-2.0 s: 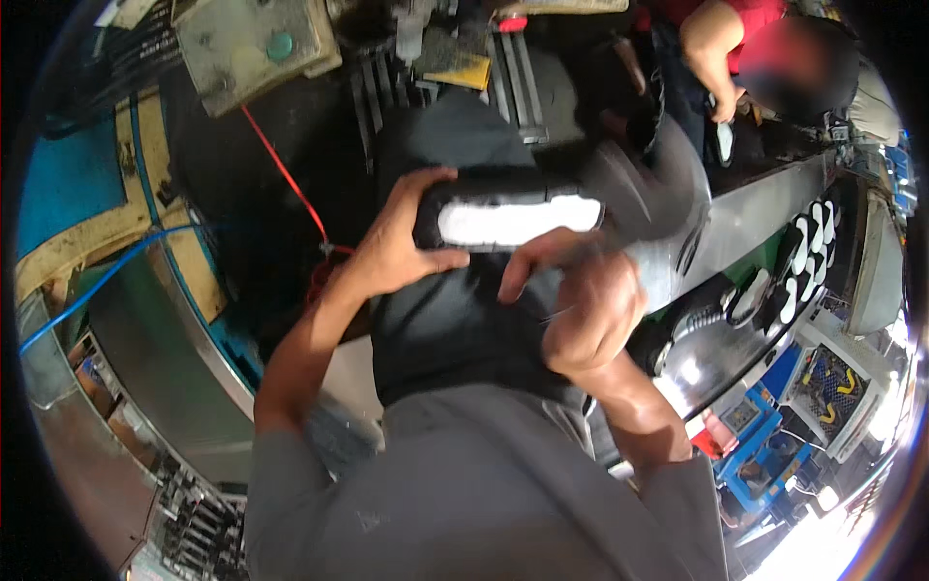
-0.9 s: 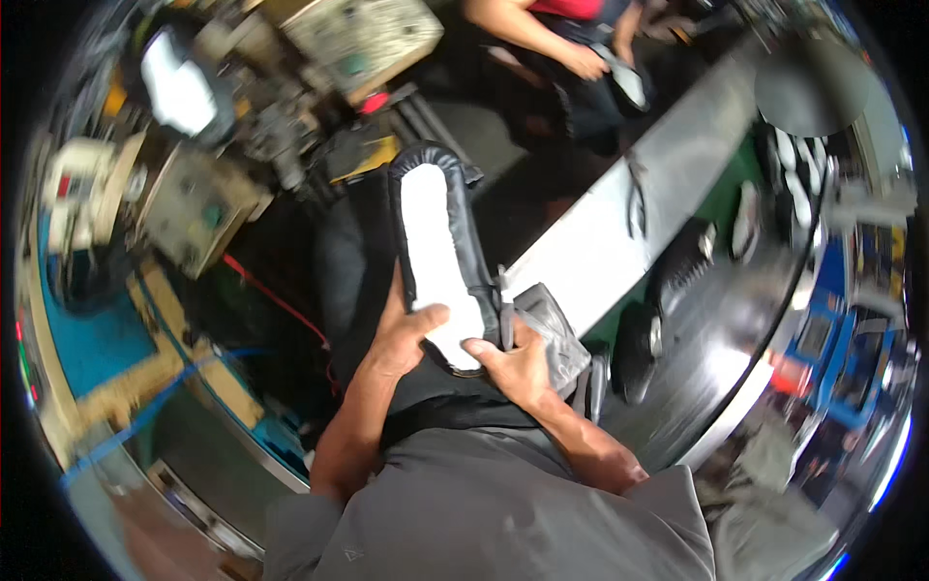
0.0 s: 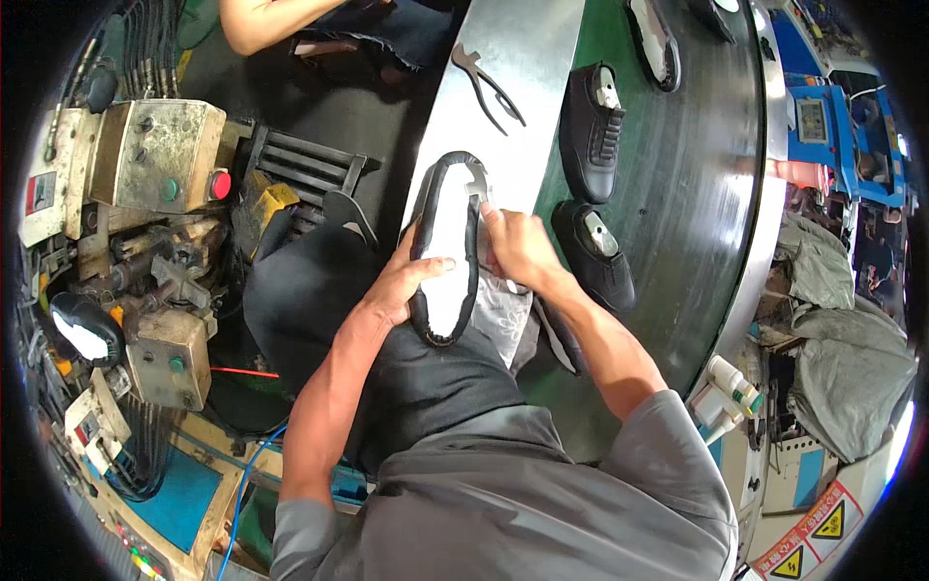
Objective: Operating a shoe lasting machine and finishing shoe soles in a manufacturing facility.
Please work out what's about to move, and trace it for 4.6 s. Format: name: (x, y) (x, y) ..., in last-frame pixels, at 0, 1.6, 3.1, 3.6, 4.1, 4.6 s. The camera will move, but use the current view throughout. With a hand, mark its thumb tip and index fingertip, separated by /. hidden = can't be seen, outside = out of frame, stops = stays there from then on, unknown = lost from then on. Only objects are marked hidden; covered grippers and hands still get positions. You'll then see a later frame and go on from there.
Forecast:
black shoe with white insole: (449, 247) (301, 490) (247, 523) (247, 523) hidden hidden
silver lasting pliers: (480, 203) (492, 234) stops
black shoe with white insole: (86, 331) (86, 331) (222, 396) (309, 481) hidden hidden
left hand: (450, 263)/(450, 225) (333, 480)/(316, 480) (196, 419)/(191, 355) (311, 480)/(312, 466) (248, 412)/(236, 400) (260, 330)/(254, 307)
right hand: (499, 207)/(496, 228) (321, 329)/(325, 321) (159, 360)/(141, 294) (303, 297)/(306, 280) (641, 239)/(660, 217) (538, 357)/(578, 334)

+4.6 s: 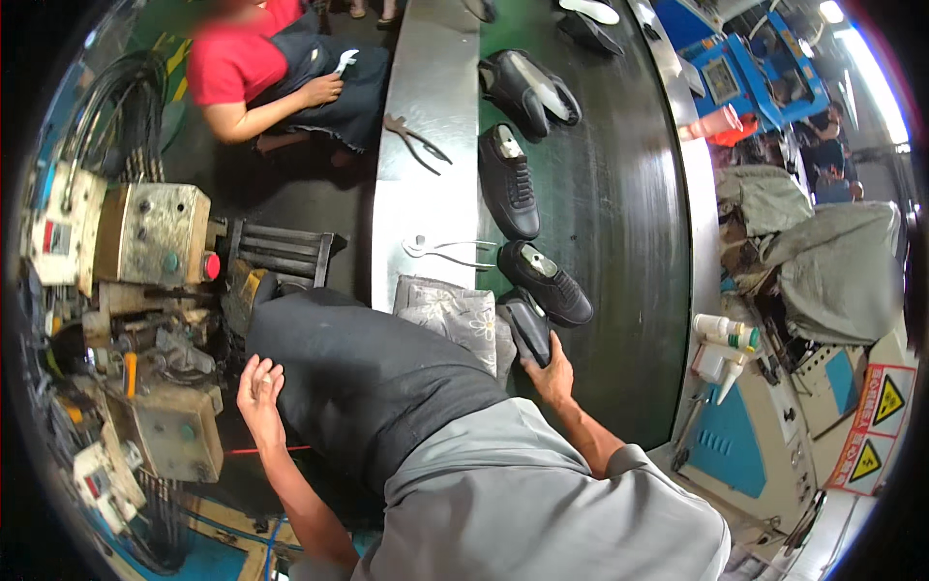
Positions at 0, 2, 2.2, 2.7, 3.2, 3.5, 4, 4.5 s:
black shoe with white insole: (528, 328) (336, 389) (341, 381) (321, 354) (313, 359) (315, 366) (296, 365) (80, 367)
left hand: (264, 374)/(256, 357) (280, 359)/(275, 342) (277, 350)/(274, 337) (265, 348)/(265, 331) (269, 367)/(255, 345) (259, 368)/(256, 358) (260, 372)/(257, 355) (240, 331)/(236, 337)
right hand: (523, 362)/(555, 332) (298, 357)/(292, 331) (306, 362)/(299, 332) (384, 385)/(335, 383) (368, 393)/(325, 383) (375, 396)/(328, 392) (372, 385)/(324, 385) (126, 380)/(91, 379)

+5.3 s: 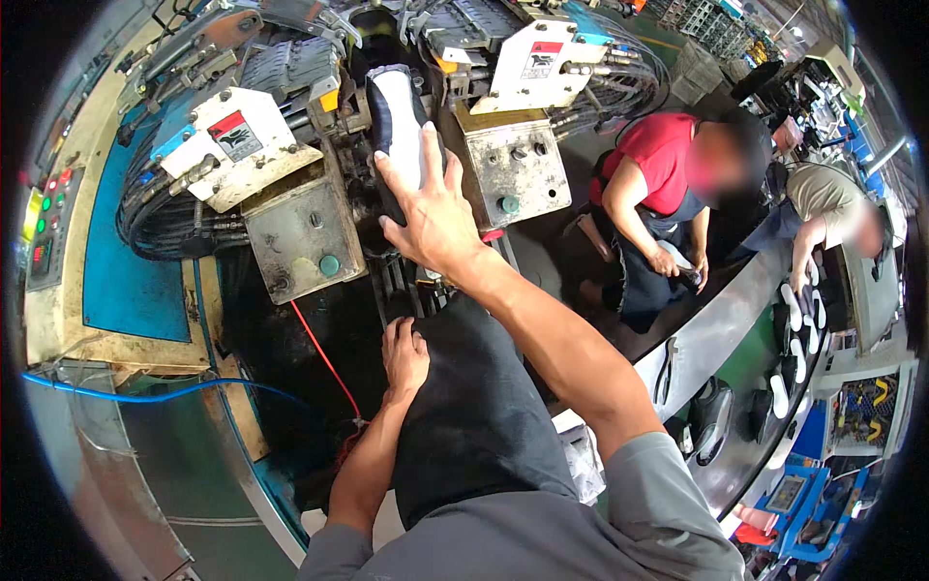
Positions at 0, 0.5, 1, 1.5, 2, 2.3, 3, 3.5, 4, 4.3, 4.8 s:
black shoe with white insole: (401, 134) (399, 160) (394, 127) (380, 128) (376, 129) (380, 122) (379, 120) (390, 115) (366, 59) (367, 47) (388, 64)
left hand: (416, 336)/(410, 320) (398, 343)/(393, 327) (398, 341)/(393, 324) (392, 336)/(388, 320) (387, 332)/(385, 318) (396, 335)/(391, 320) (454, 358)/(475, 352) (410, 369)/(412, 355) (424, 367)/(425, 356) (438, 363)/(442, 354) (440, 375)/(446, 365)
right hand: (390, 227)/(383, 159) (424, 262)/(428, 239) (388, 217)/(378, 163) (377, 212)/(372, 161) (365, 214)/(362, 163) (362, 210)/(360, 164) (360, 217)/(345, 171) (375, 196)/(370, 140) (353, 120)/(348, 69) (343, 109)/(347, 60) (584, 447)/(597, 430)

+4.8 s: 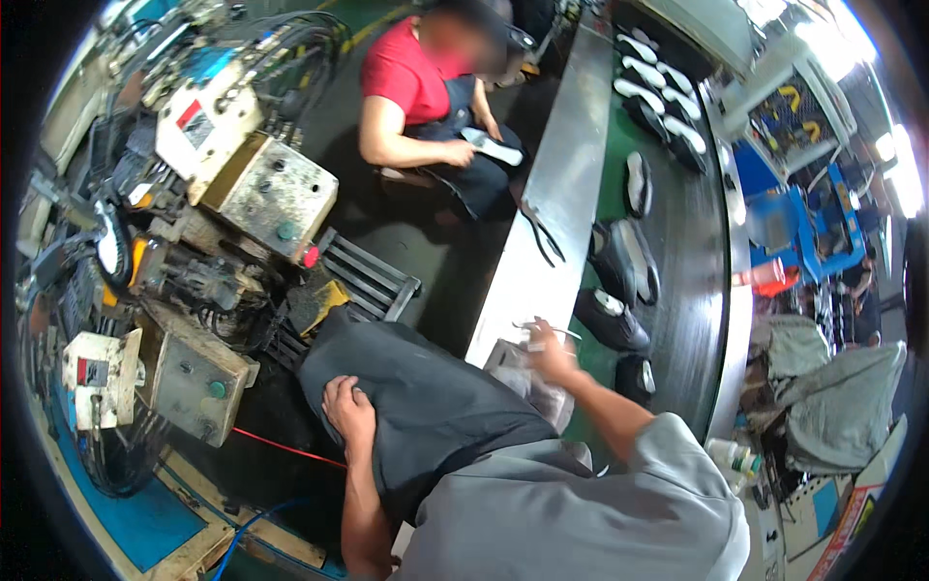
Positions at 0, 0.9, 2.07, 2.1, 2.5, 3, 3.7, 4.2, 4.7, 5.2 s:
black shoe with white insole: (636, 379) (619, 373) (403, 447) (402, 444) (397, 444) (377, 445) (399, 438) (399, 418) (400, 417) (420, 420)
left hand: (351, 399)/(348, 388) (341, 404)/(345, 397) (386, 392)/(366, 370) (378, 384)/(363, 365) (364, 381)/(365, 370) (364, 378)/(362, 365) (386, 377)/(372, 357) (427, 402)/(390, 381) (396, 389)/(372, 367) (364, 361)/(363, 347)
right hand: (520, 354)/(519, 331) (586, 408)/(607, 390) (456, 384)/(460, 386) (447, 388)/(447, 382) (413, 372)/(407, 346) (388, 361)/(383, 349) (400, 398)/(393, 352) (468, 408)/(459, 377) (472, 436)/(433, 417) (471, 446)/(441, 433)

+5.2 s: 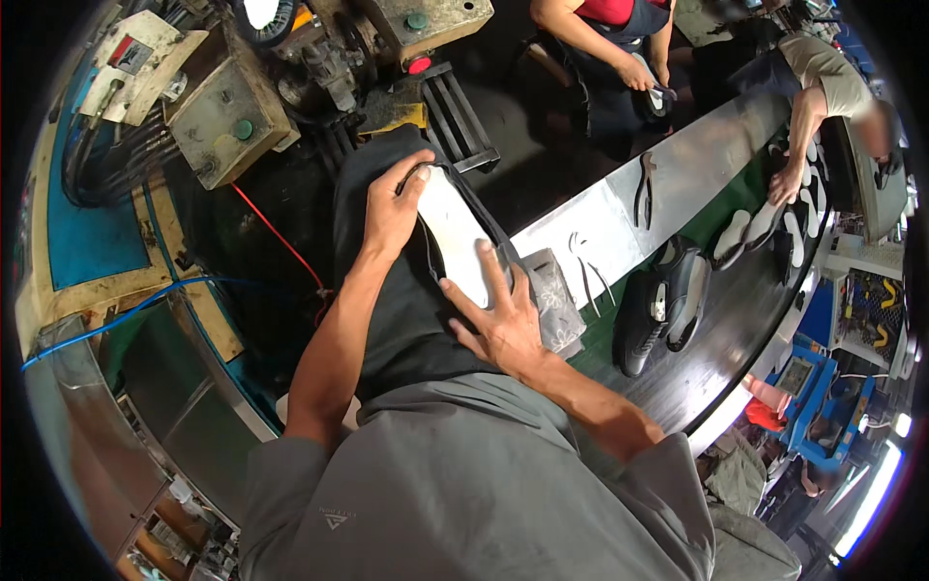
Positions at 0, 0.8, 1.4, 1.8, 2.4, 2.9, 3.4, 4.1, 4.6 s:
black shoe with white insole: (264, 17) (264, 17) (264, 17) (264, 17) (176, 98) (229, 214) (283, 202) (310, 170) (296, 145)
black shoe with white insole: (459, 240) (461, 229) (460, 229) (460, 173) outside outside outside outside hidden
left hand: (423, 169)/(430, 157) (427, 158)/(433, 147) (420, 162)/(431, 158) (314, 96)/(323, 94) (132, 158)/(205, 94) (199, 250)/(246, 207) (251, 227)/(284, 194) (282, 186)/(304, 165) (273, 179)/(286, 142)
right hand: (460, 326)/(444, 291) (467, 326)/(449, 271) (475, 312)/(453, 268) (467, 273)/(453, 221) (291, 31)/outside (254, 47)/outside (252, 42)/outside outside (266, 29)/(279, 22)

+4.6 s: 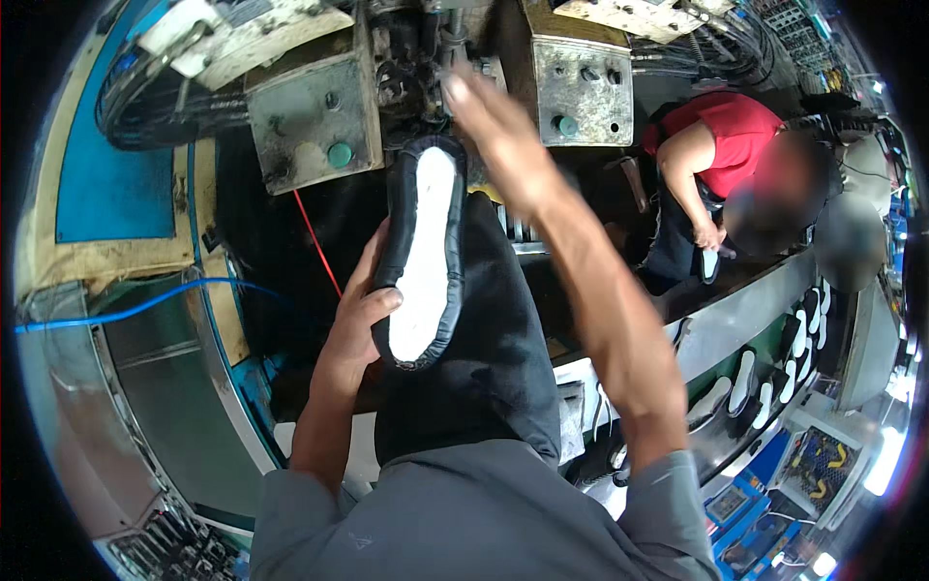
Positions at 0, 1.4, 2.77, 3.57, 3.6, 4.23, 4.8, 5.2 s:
black shoe with white insole: hidden (571, 443) (513, 382) (511, 389) (510, 390) (520, 392) (511, 373) (521, 352)
left hand: (396, 296)/(399, 223) (463, 290)/(466, 268) (525, 342)/(526, 311) (529, 338)/(534, 316) (531, 341)/(535, 318) (543, 342)/(556, 322) (530, 312)/(540, 303) (516, 296)/(489, 261)
right hand: (443, 91)/(447, 72) (566, 469)/(583, 478) (542, 390)/(547, 363) (520, 369)/(548, 326) (518, 369)/(547, 326) (535, 368)/(556, 328) (500, 429)/(533, 386) (505, 425)/(503, 397)

